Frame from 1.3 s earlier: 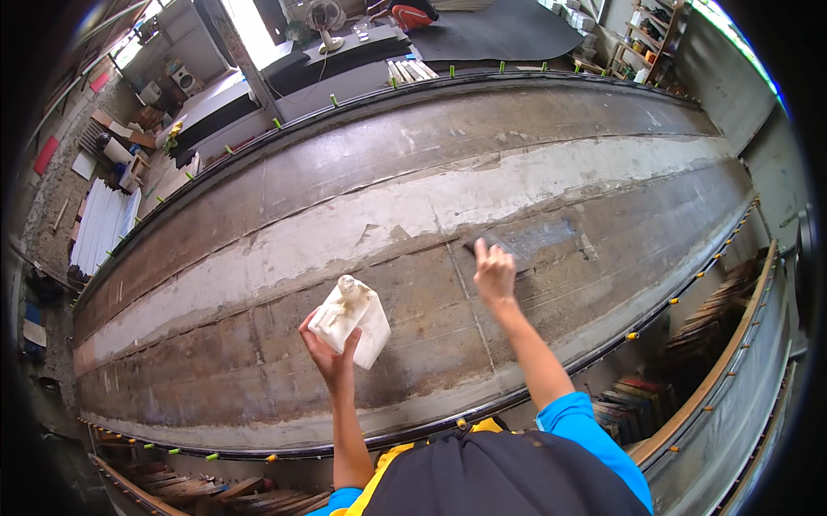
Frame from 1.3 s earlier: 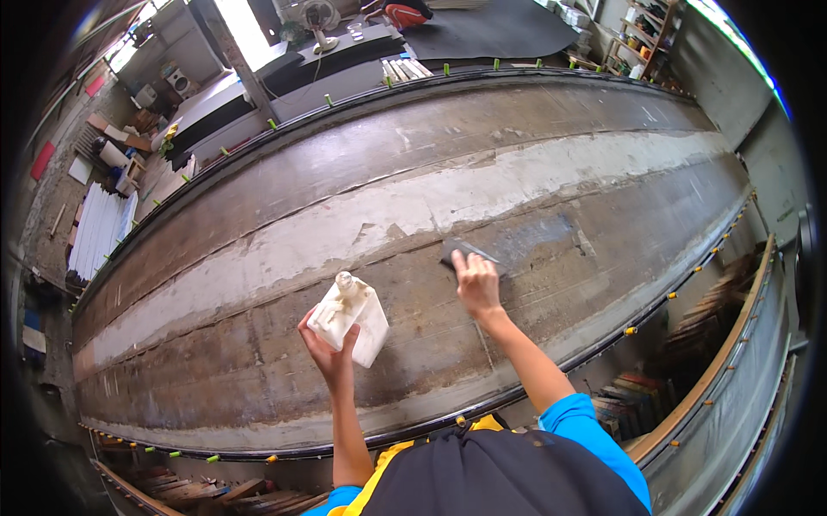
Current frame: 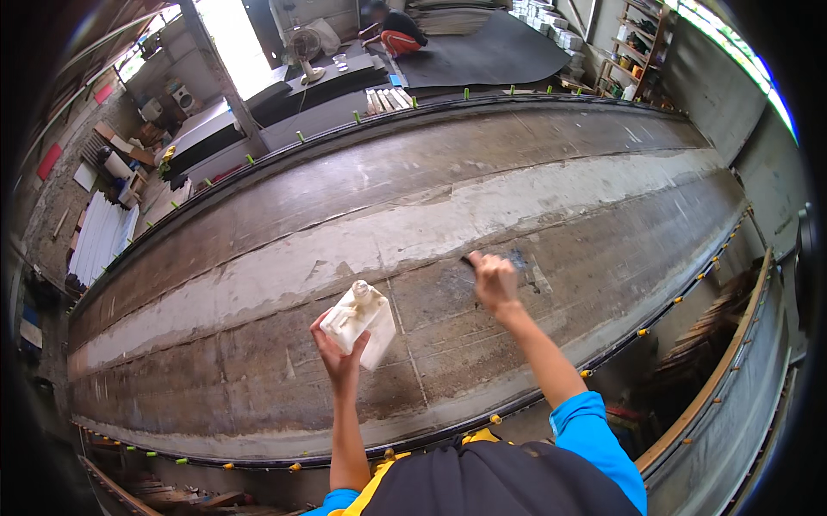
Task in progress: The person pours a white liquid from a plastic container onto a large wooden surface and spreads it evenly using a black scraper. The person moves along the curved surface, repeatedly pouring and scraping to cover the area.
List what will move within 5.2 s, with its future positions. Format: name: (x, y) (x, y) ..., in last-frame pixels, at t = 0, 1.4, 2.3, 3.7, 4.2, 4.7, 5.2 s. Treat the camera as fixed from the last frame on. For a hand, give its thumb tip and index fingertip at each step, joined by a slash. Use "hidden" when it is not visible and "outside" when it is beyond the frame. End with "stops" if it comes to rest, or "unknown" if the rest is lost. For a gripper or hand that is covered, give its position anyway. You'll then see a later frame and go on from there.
white plastic jug: (359, 324) (387, 313) (364, 316) (294, 342) (299, 348) (367, 347) (419, 326)
black scraper: (476, 264) (504, 257) (472, 260) (419, 366) (409, 384) (526, 386) (573, 374)
left hand: (369, 331)/(331, 311) (393, 318)/(354, 298) (372, 322)/(331, 306) (303, 355)/(272, 329) (307, 362)/(280, 330) (395, 364)/(391, 330) (446, 343)/(465, 327)
right hand: (486, 260)/(484, 259) (504, 251)/(504, 247) (483, 266)/(476, 257) (443, 368)/(429, 360) (430, 395)/(419, 386) (525, 396)/(541, 391) (576, 381)/(585, 379)

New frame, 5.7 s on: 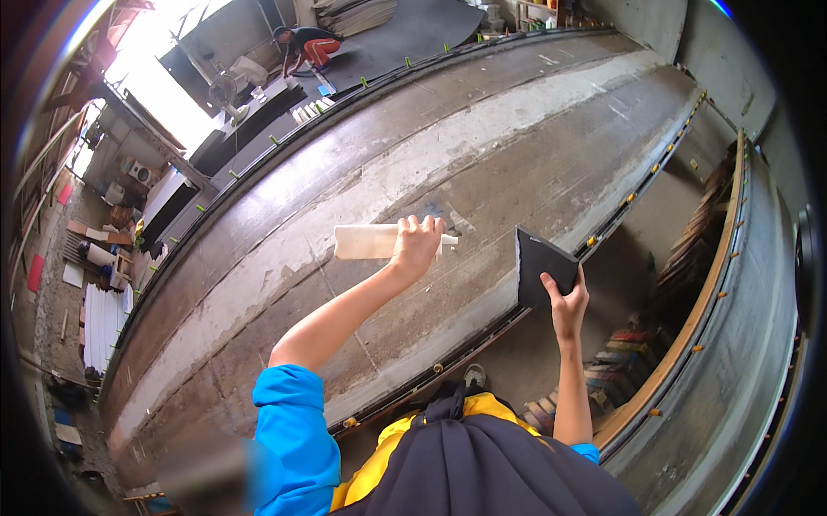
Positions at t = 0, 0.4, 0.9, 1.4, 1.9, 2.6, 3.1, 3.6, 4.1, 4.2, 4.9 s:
white plastic jug: (388, 241) (343, 271) (305, 301) (276, 311) (272, 321) (295, 341) (293, 331) (304, 323) (313, 312) stops
black scraper: (543, 270) (489, 259) (420, 268) (443, 250) (395, 275) (425, 230) (421, 258) (434, 216) (433, 211) (433, 224) (384, 277)
left hand: (421, 247)/(429, 227) (380, 266)/(372, 235) (311, 298)/(289, 277) (280, 316)/(261, 298) (281, 326)/(255, 319) (302, 342)/(271, 344) (302, 335)/(269, 333) (311, 330)/(276, 326) (319, 316)/(284, 312) (321, 315)/(286, 310) (317, 314)/(282, 317)
right hand: (548, 273)/(559, 264) (494, 259)/(505, 244) (430, 271)/(425, 259) (446, 260)/(441, 245) (388, 274)/(401, 243) (431, 242)/(427, 219) (425, 262)/(416, 234) (440, 222)/(432, 207) (440, 213)/(436, 208) (442, 222)/(435, 216) (388, 259)/(382, 258)

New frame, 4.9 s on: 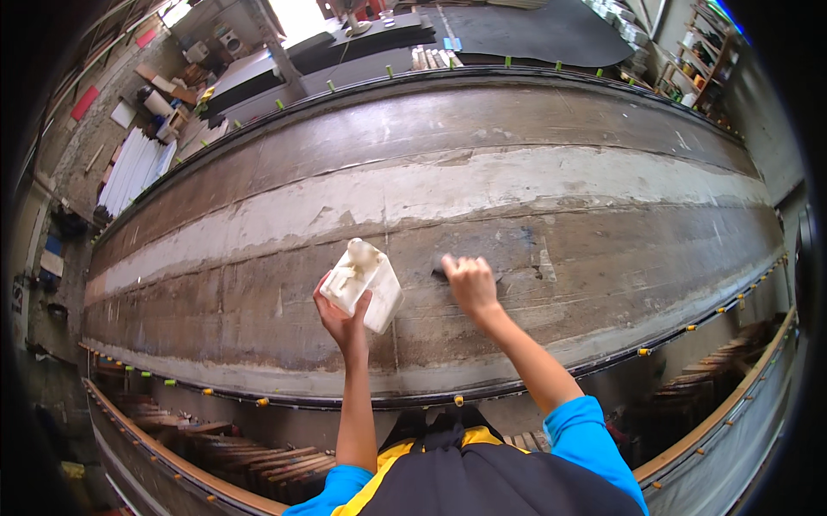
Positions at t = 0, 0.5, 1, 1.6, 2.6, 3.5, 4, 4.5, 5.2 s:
white plastic jug: (362, 284) (351, 302) (331, 321) (313, 324) (352, 328) (335, 336) (337, 335) (375, 311) (414, 309)
black scraper: (450, 276) (445, 312) (412, 320) (409, 350) (482, 250) (444, 327) (519, 301) (462, 313) (529, 291)
left hand: (370, 292)/(330, 276) (359, 310)/(319, 295) (344, 332)/(305, 310) (326, 335)/(290, 311) (357, 335)/(321, 326) (348, 344)/(308, 329) (347, 339)/(308, 322) (385, 320)/(345, 297) (436, 316)/(433, 286)
right hand: (462, 261)/(457, 256) (451, 312)/(447, 304) (433, 321)/(427, 311) (428, 351)/(420, 341) (483, 255)/(479, 244) (455, 328)/(452, 310) (518, 288)/(539, 269) (479, 319)/(473, 297) (534, 297)/(541, 283)

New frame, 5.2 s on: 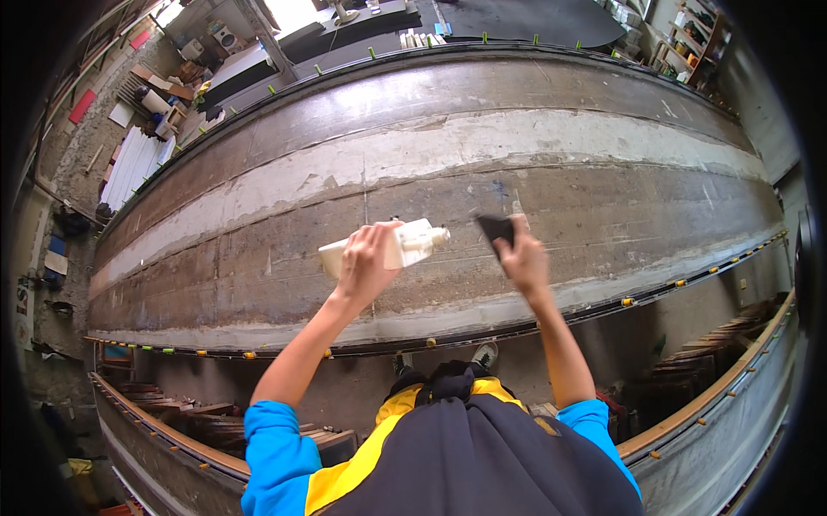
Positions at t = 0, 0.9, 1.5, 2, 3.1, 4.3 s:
white plastic jug: (381, 250) (474, 227) (395, 243) (334, 247) (270, 271) (284, 296)
black scraper: (498, 236) (594, 263) (544, 254) (429, 262) (350, 257) (400, 276)
left hand: (404, 259)/(397, 226) (494, 256)/(521, 239) (424, 257)/(430, 226) (339, 259)/(316, 229) (268, 279)/(248, 262) (276, 303)/(262, 280)
right hand: (502, 242)/(509, 229) (602, 260)/(611, 255) (546, 260)/(561, 242) (442, 268)/(447, 249) (368, 262)/(354, 255) (405, 267)/(428, 246)

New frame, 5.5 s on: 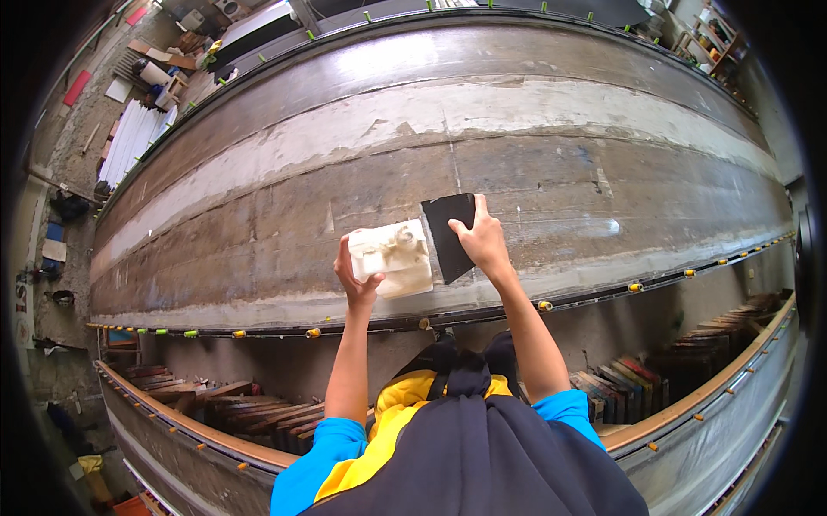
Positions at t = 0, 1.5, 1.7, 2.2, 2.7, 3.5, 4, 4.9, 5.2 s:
white plastic jug: (390, 257) (373, 255) (365, 256) (343, 270) (320, 275) (385, 244) (417, 243) (440, 239) (439, 234)
black scraper: (450, 233) (466, 272) (445, 233) (440, 277) (411, 281) (499, 230) (565, 223) (619, 215) (582, 241)
left hand: (381, 276)/(358, 236) (361, 266)/(340, 230) (348, 266)/(330, 237) (301, 275)/(312, 250) (281, 287)/(288, 263) (342, 239)/(356, 218) (380, 240)/(389, 217) (389, 234)/(401, 210) (395, 230)/(404, 207)
right hand: (456, 221)/(479, 195) (489, 274)/(474, 263) (469, 241)/(455, 232) (452, 274)/(445, 256) (420, 285)/(414, 267) (495, 224)/(515, 202) (562, 218)/(582, 195) (614, 221)/(621, 211) (583, 244)/(589, 231)

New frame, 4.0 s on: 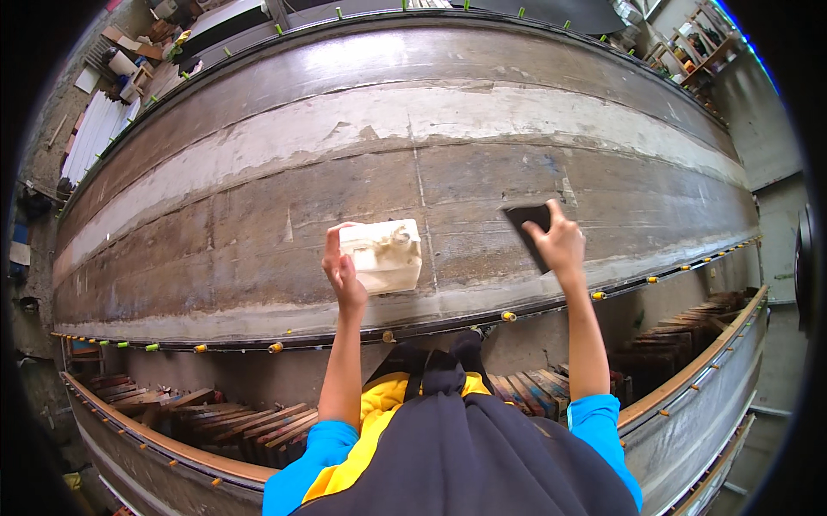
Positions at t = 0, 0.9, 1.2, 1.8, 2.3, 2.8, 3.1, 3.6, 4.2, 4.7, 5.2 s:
white plastic jug: (380, 255) (405, 253) (404, 248) (434, 236) (402, 239) (390, 252) (382, 263) (392, 266) (396, 263) (397, 264) (384, 267)
black scraper: (530, 232) (584, 223) (546, 249) (569, 228) (536, 216) (509, 209) (453, 268) (455, 276) (463, 248) (466, 253) (454, 241)
left hand: (342, 254)/(351, 228) (353, 251)/(365, 222) (359, 246)/(367, 219) (388, 228)/(397, 202) (353, 235)/(364, 211) (346, 243)/(358, 220) (339, 255)/(349, 230) (348, 272)/(344, 243) (349, 266)/(348, 240) (352, 268)/(353, 241) (337, 274)/(335, 242)
right hand: (527, 227)/(548, 205) (578, 229)/(586, 220) (547, 253)/(554, 239) (562, 237)/(571, 221) (532, 222)/(538, 211) (502, 215)/(512, 206) (456, 267)/(457, 252) (455, 275)/(449, 262) (466, 255)/(459, 241) (471, 256)/(466, 248) (457, 253)/(449, 239)

